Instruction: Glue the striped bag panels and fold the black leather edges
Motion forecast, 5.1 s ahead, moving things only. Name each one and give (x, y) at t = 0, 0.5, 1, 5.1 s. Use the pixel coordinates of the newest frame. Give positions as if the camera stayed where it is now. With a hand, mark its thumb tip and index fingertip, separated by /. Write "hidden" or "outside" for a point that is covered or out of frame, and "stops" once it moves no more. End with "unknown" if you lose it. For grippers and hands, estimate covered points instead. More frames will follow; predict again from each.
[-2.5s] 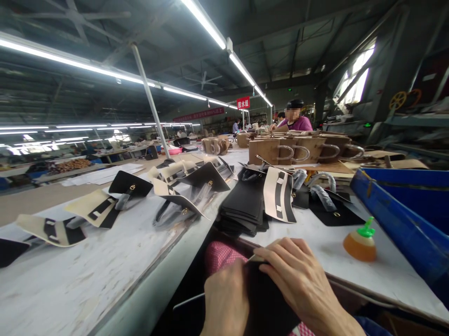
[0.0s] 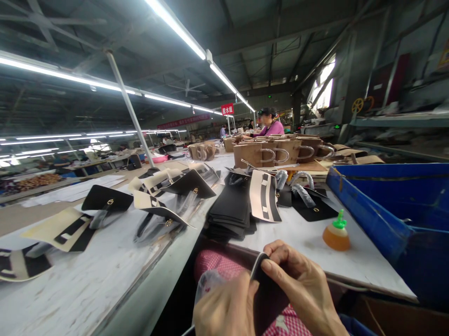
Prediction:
black and cream bag panel: (267, 299) (247, 311) (217, 286) hidden
left hand: (249, 278)/(250, 271) (236, 287)/(243, 311) (141, 309)/(182, 246) unknown
right hand: (262, 258)/(272, 274) (235, 265)/(221, 266) (244, 245)/(253, 255) (251, 240)/(256, 257)

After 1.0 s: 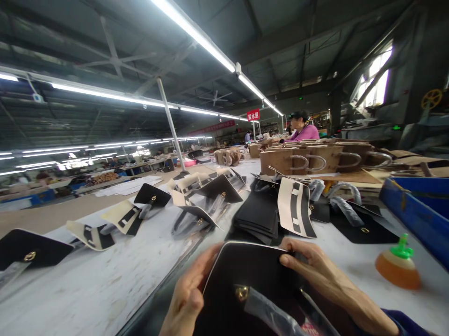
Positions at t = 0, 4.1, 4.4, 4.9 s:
right hand: (277, 255)/(286, 267) (285, 250)/(290, 268) (274, 256)/(286, 291) (263, 254)/(266, 316)

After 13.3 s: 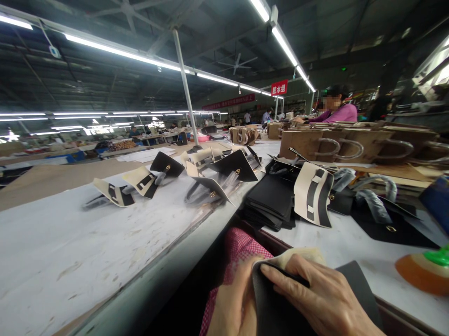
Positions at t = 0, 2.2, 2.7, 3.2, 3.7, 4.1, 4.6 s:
striped bag panel with gold clasp: (281, 259) (260, 265) (262, 283) (275, 258) (287, 237) (294, 237) hidden
black leather lining sheet: (284, 308) (281, 301) (296, 306) (285, 299) (281, 270) (291, 275) (305, 286)
right hand: (288, 283)/(261, 265) (296, 253)/(296, 244) (299, 254)/(286, 252) (280, 247)/(271, 258) (323, 261)/(322, 252) (331, 248)/(323, 256) (341, 253)/(341, 264)

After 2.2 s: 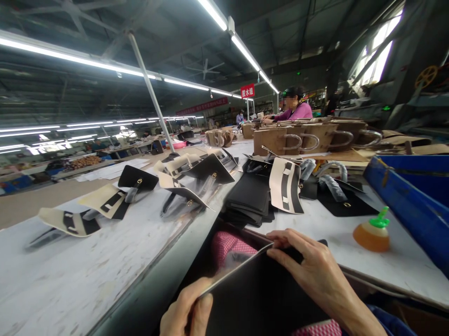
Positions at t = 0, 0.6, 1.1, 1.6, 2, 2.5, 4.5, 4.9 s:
striped bag panel with gold clasp: (239, 267) (240, 285) (251, 257) (259, 234) (265, 232) hidden hidden hidden
black leather lining sheet: (260, 299) (272, 300) (263, 295) (256, 267) (265, 270) (277, 278) (296, 275) (299, 278)
right hand: (270, 247)/(268, 238) (271, 248)/(261, 248) (254, 245)/(248, 257) (289, 249)/(288, 241) (295, 235)/(292, 244) (303, 238)/(306, 248) (311, 239)/(318, 256) (315, 248)/(319, 268)

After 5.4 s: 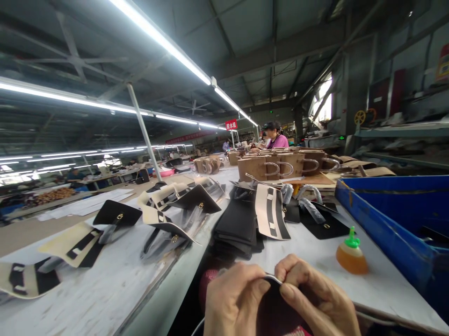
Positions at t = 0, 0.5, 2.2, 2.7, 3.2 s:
black leather lining sheet: (274, 310) (255, 321) (215, 302) (273, 302) hidden
left hand: (263, 274)/(269, 290) (251, 313)/(265, 324) unknown
right hand: (284, 284)/(287, 302) (238, 306)/(239, 308) (219, 310)/(233, 301) (292, 297)/(296, 294) (387, 203)/(402, 182)

